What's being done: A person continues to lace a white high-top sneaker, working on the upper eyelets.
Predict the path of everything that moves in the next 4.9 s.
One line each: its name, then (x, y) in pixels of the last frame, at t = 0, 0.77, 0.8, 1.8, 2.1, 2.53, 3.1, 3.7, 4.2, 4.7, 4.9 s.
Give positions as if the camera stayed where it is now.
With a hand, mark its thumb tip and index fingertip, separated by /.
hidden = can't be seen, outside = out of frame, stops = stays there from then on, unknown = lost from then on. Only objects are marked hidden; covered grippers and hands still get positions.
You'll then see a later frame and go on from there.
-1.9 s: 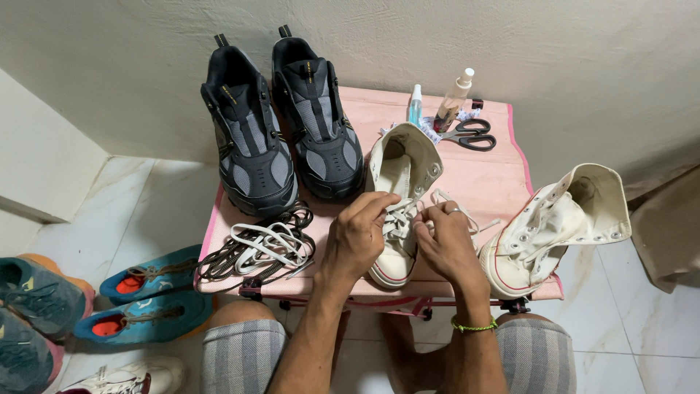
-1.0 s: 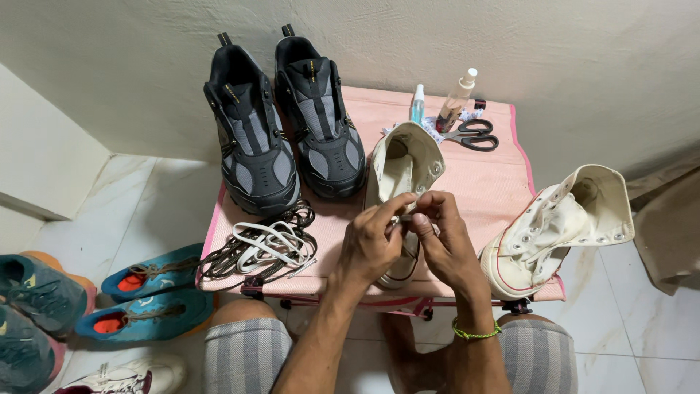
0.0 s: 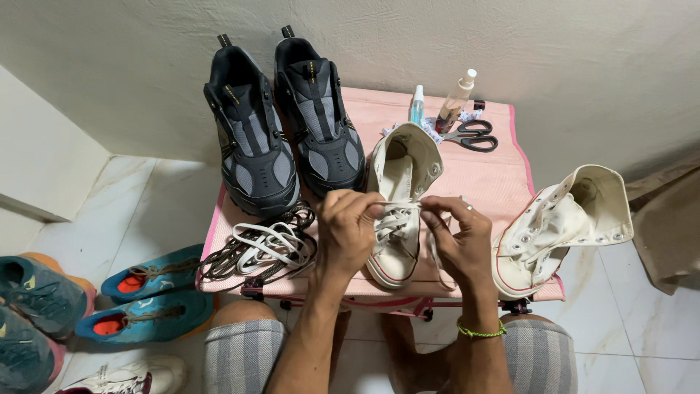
white shoelace: (401, 207) (400, 203) (400, 203) (407, 215) (407, 213) (401, 216) (400, 222) (394, 220) (382, 215) stops
left hand: (386, 208)/(385, 205) (377, 200)/(372, 198) (375, 196)/(368, 193) (407, 221)/(417, 197) (406, 236)/(422, 230) (404, 214)/(395, 223) (401, 209)/(399, 217) (376, 202)/(365, 199) (376, 200)/(375, 198) stops
right hand: (422, 210)/(423, 204) (429, 208)/(429, 204) (432, 207)/(433, 202) (401, 222)/(412, 198) (398, 245)/(404, 234) (402, 222)/(395, 218) (406, 218)/(401, 217) (418, 206)/(414, 205) (394, 201)/(391, 200) (386, 202)/(387, 196) (385, 204)/(384, 195)

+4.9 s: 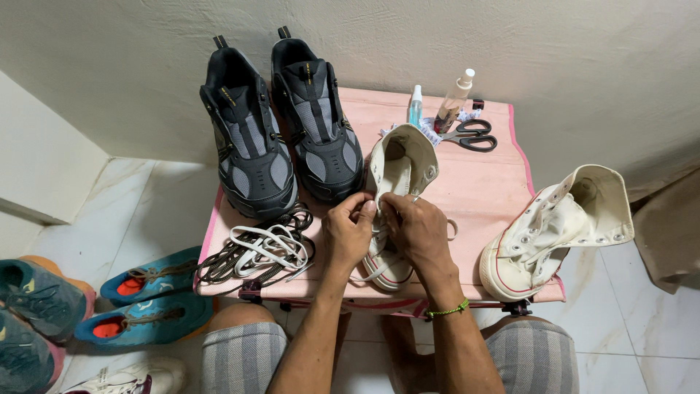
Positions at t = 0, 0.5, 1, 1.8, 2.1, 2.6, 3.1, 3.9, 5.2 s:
white shoelace: (378, 219) (389, 211) (391, 214) stops
left hand: (372, 204)/(375, 198) (332, 203)/(349, 193) (365, 210)/(364, 211) (367, 206)/(369, 189) (371, 207)/(362, 211) (380, 209)/(366, 199) (368, 209)/(364, 206) (368, 207)/(366, 209) (374, 205)/(374, 195)
right hand: (383, 206)/(383, 197) (414, 206)/(419, 187) (412, 206)/(418, 193) (416, 206)/(429, 193) (424, 207)/(436, 193) (423, 210)/(433, 195) (420, 211)/(427, 198) (420, 226)/(421, 214) (411, 209)/(422, 210)

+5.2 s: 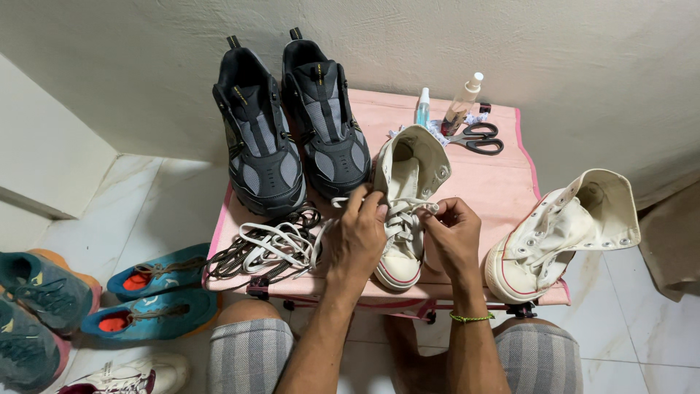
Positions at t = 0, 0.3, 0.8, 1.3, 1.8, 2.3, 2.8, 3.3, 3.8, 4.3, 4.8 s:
left hand: (382, 205)/(382, 195) (367, 208)/(371, 194) (366, 206)/(370, 202) (379, 200)/(380, 193) (374, 211)/(374, 210) (378, 203)/(378, 217) (374, 202)/(378, 206) (379, 200)/(382, 215) (383, 204)/(382, 213) (377, 203)/(374, 192) (385, 199)/(379, 204)
right hand: (417, 210)/(429, 211) (423, 215)/(431, 212) (431, 212)/(436, 210) (429, 211)/(431, 210) (426, 212)/(423, 208) (420, 212)/(433, 198) (410, 209)/(419, 198) (414, 202)/(412, 198) (412, 205)/(416, 202) (414, 206)/(416, 200) (419, 221)/(423, 207)

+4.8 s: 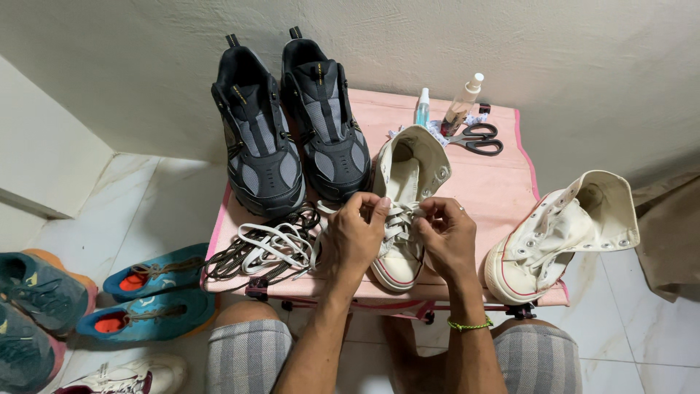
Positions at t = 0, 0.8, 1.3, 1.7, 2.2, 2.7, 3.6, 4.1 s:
left hand: (385, 199)/(379, 205) (367, 196)/(368, 192) (371, 208)/(381, 205) (377, 196)/(374, 217) (375, 195)/(374, 229) (382, 202)/(379, 223) (379, 209)/(381, 209) (384, 197)/(382, 222)
right hand: (419, 221)/(422, 207) (418, 216)/(419, 202) (413, 212)/(418, 202) (416, 210)/(421, 202) (406, 209)/(409, 201) (406, 208)/(408, 205) (420, 203)/(418, 204) (420, 203)/(421, 204)

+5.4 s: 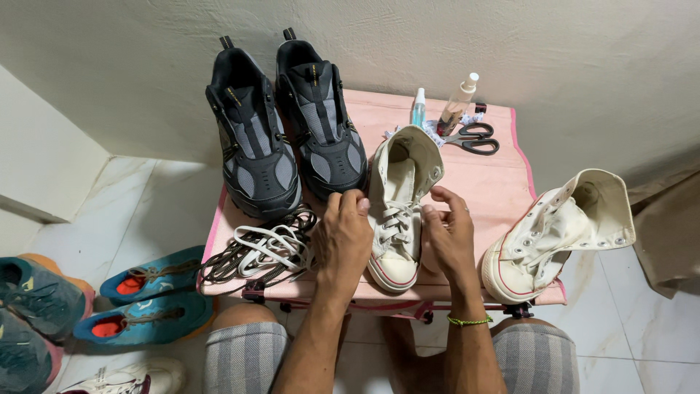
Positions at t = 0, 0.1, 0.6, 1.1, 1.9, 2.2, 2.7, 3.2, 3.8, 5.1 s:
white shoelace: (396, 219) (397, 219) (400, 213) (404, 219) (405, 218) (408, 214) (409, 196) (428, 217) (406, 220) (404, 222)
left hand: (364, 203)/(362, 200) (381, 210)/(371, 198) (363, 191)/(361, 187) (410, 231)/(413, 214) (403, 235)/(407, 212) (392, 211)/(400, 202) (338, 188)/(337, 181) (376, 218)/(378, 204) (402, 227)/(411, 207) (425, 232)/(421, 219)
right hand: (428, 206)/(433, 190) (419, 210)/(422, 202) (458, 197)/(452, 193) (428, 216)/(422, 210) (432, 222)/(434, 211) (435, 221)/(442, 209) (490, 195)/(499, 191) (538, 208)/(543, 204) (407, 224)/(413, 215) (412, 238)/(422, 207)

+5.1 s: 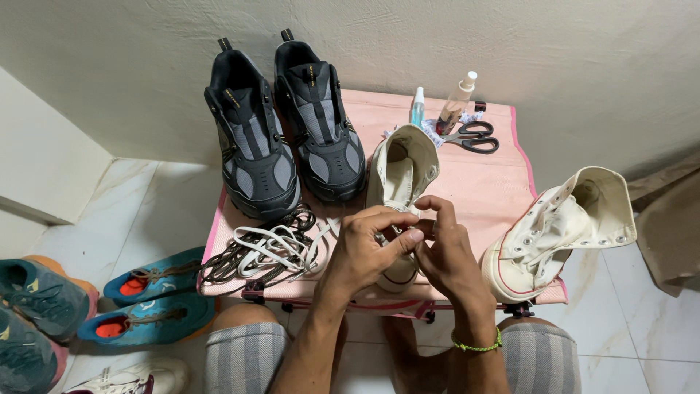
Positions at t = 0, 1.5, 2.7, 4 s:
white shoelace: (402, 221) (385, 214) (381, 206) (393, 212)
left hand: (422, 231)/(419, 218) (375, 192)/(375, 191) (373, 194)/(375, 193) (377, 197)/(375, 207)
right hand: (411, 237)/(421, 206) (396, 197)/(396, 196) (388, 193)/(387, 187) (407, 229)/(413, 227)

